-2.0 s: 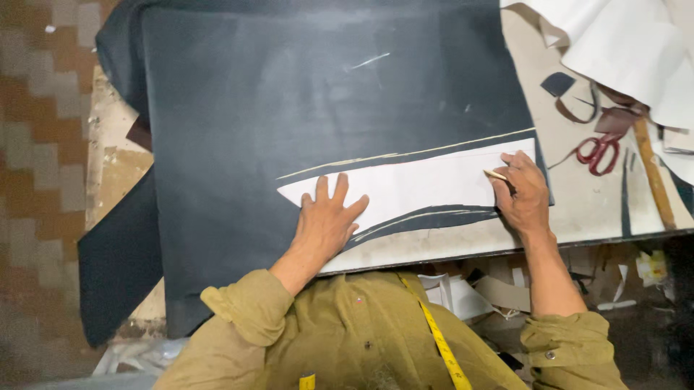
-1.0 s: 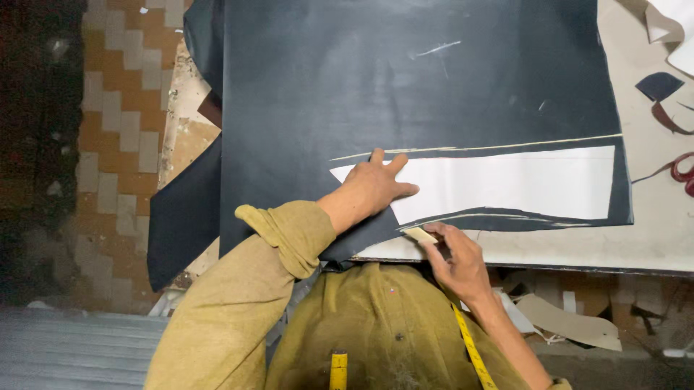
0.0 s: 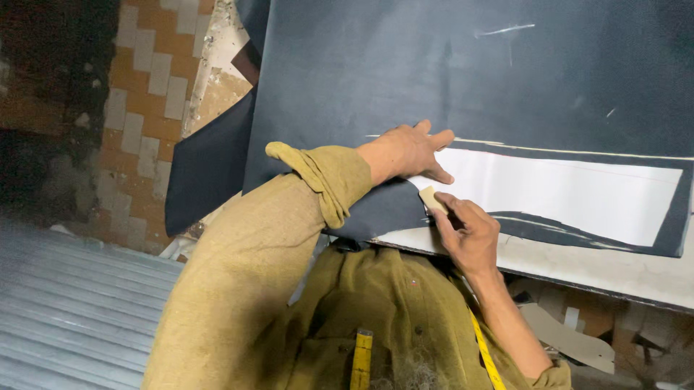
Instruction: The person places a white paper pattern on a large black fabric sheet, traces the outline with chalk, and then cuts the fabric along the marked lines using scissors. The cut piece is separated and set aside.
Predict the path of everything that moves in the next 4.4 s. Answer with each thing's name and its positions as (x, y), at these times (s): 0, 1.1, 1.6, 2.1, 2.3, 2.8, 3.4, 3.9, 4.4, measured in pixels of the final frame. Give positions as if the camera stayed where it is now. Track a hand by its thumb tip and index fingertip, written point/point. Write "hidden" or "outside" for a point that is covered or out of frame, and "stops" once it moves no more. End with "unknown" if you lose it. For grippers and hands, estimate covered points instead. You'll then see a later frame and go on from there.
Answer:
yellow tailor's chalk: (432, 199) (427, 200) (406, 180) (426, 171) (434, 168) (459, 158) (369, 168) (366, 163) (352, 86)
left hand: (448, 185)/(445, 145) (446, 188)/(445, 148) (443, 188)/(446, 144) (427, 183)/(445, 143) (439, 185)/(445, 142) (456, 196)/(449, 165) (456, 208)/(444, 162) (462, 208)/(444, 164) (467, 229)/(450, 180)
right hand: (436, 211)/(441, 194) (432, 213)/(436, 198) (426, 191)/(420, 182) (414, 187)/(397, 178) (405, 197)/(382, 182) (453, 170)/(465, 142) (377, 180)/(370, 152) (371, 176)/(365, 148) (359, 104)/(354, 81)

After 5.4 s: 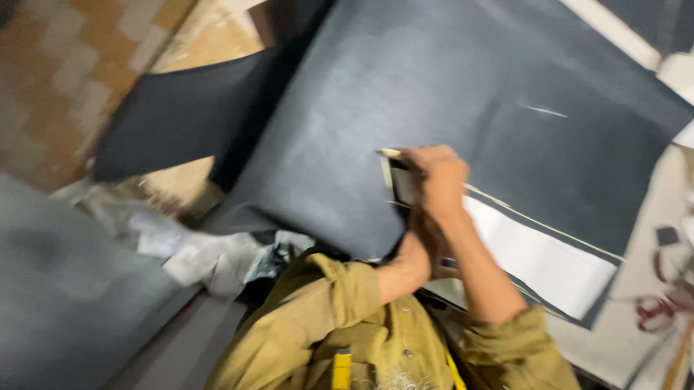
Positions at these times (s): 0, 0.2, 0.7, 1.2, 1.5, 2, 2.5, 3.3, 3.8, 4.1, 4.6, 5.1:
yellow tailor's chalk: (390, 154) (367, 162) (509, 245) (537, 262) (539, 265) (535, 265) (535, 267) (589, 292) (586, 290) stops
left hand: (457, 275)/(450, 225) (458, 244)/(458, 215) (468, 271)/(462, 229) (470, 234)/(475, 207) (488, 243)/(488, 209) (475, 236)/(468, 203) (474, 235)/(465, 202) (503, 250)/(449, 197) (495, 245)/(439, 194) (494, 246)/(439, 193) (490, 249)/(443, 192) (484, 247)/(439, 194)
right hand: (411, 159)/(403, 146) (399, 186)/(392, 163) (516, 250)/(516, 242) (546, 266)/(546, 256) (547, 270)/(548, 260) (542, 269)/(543, 260) (542, 270)/(544, 261) (600, 295)/(601, 291) (598, 291)/(598, 288) (594, 290)/(596, 288) stops

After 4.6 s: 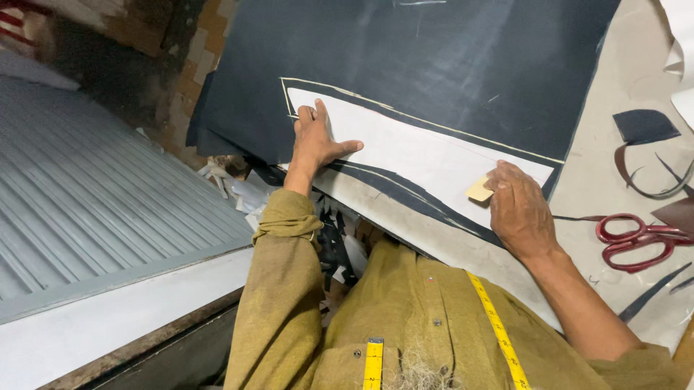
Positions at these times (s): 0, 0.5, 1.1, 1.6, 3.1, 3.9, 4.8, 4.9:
yellow tailor's chalk: (480, 190) (482, 191) (526, 185) (563, 194) (505, 185) (511, 190) stops
left hand: (369, 147)/(317, 96) (369, 147)/(318, 100) (465, 195)/(484, 168) (504, 224)/(541, 170) (432, 188)/(439, 156) (311, 116)/(313, 99) (327, 133)/(315, 99) (328, 133)/(316, 98)
right hand: (498, 192)/(494, 185) (500, 191)/(495, 186) (546, 192)/(549, 187) (558, 198)/(583, 177) (498, 187)/(522, 177) (505, 193)/(525, 193) (505, 188)/(529, 192) (505, 188)/(530, 191)

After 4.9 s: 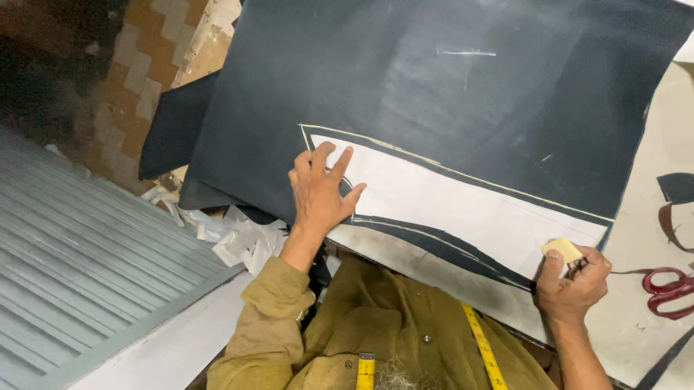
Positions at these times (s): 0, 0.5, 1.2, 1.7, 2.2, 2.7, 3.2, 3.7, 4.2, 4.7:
yellow tailor's chalk: (562, 251) (560, 250) (570, 250) (565, 249) (445, 166) (390, 151) (359, 140) (325, 128) (280, 119) (550, 186)
left hand: (361, 189)/(349, 152) (425, 193)/(354, 150) (442, 195)/(358, 149) (437, 196)/(354, 150) (439, 197)/(355, 149) (438, 198)/(352, 149) (436, 197)/(352, 148) (433, 196)/(352, 148) (425, 195)/(355, 148) (438, 192)/(356, 147)
right hand: (555, 247)/(579, 250) (554, 248)/(577, 248) (562, 251)/(581, 238) (557, 249)/(575, 236) (450, 168)/(447, 143) (402, 149)/(395, 132) (374, 138)/(367, 123) (339, 126)/(332, 112) (295, 109)/(283, 96) (559, 188)/(570, 164)

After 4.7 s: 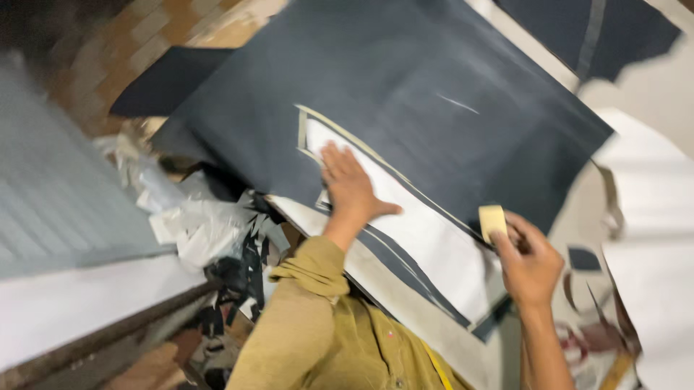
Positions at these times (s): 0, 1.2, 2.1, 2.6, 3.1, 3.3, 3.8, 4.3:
white paper pattern: (410, 225) (428, 141) (434, 144) outside outside stops
yellow tailor's chalk: (492, 221) (445, 268) (537, 361) hidden hidden hidden outside outside
red-handled scissors: (588, 353) (588, 353) (588, 353) (597, 361) (605, 369) (631, 387) outside (464, 361)
left hand: (400, 210)/(343, 147) (411, 160)/(419, 163) (415, 175)/(419, 176) (676, 327)/(678, 310) (481, 282)/(491, 270) (471, 277)/(488, 265) (469, 280)/(486, 269) (468, 282)/(486, 270)
right hand: (498, 231)/(510, 214) (437, 263)/(447, 250) (541, 353)/(556, 355) (559, 340)/(576, 348) (559, 341)/(578, 358) (583, 364)/(593, 365) outside (423, 373)/(407, 385)

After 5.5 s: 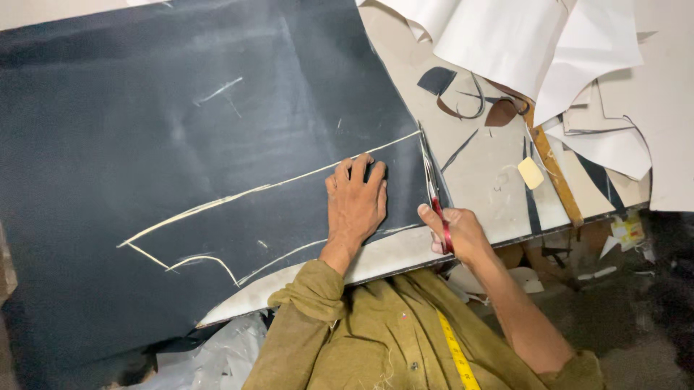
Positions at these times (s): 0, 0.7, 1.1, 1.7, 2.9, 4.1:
red-handled scissors: (432, 190) (467, 149) (452, 111) (440, 118) (394, 136) (322, 161)
left hand: (384, 186)/(383, 166) (381, 186)/(378, 162) (409, 197)/(382, 173) (408, 199)/(375, 175) (308, 193)/(273, 186) (266, 203)/(215, 215)
right hand: (422, 211)/(436, 235) (483, 157)/(501, 172) (473, 123)/(496, 106) (464, 134)/(480, 114) (421, 158)/(437, 133) (351, 174)/(370, 148)

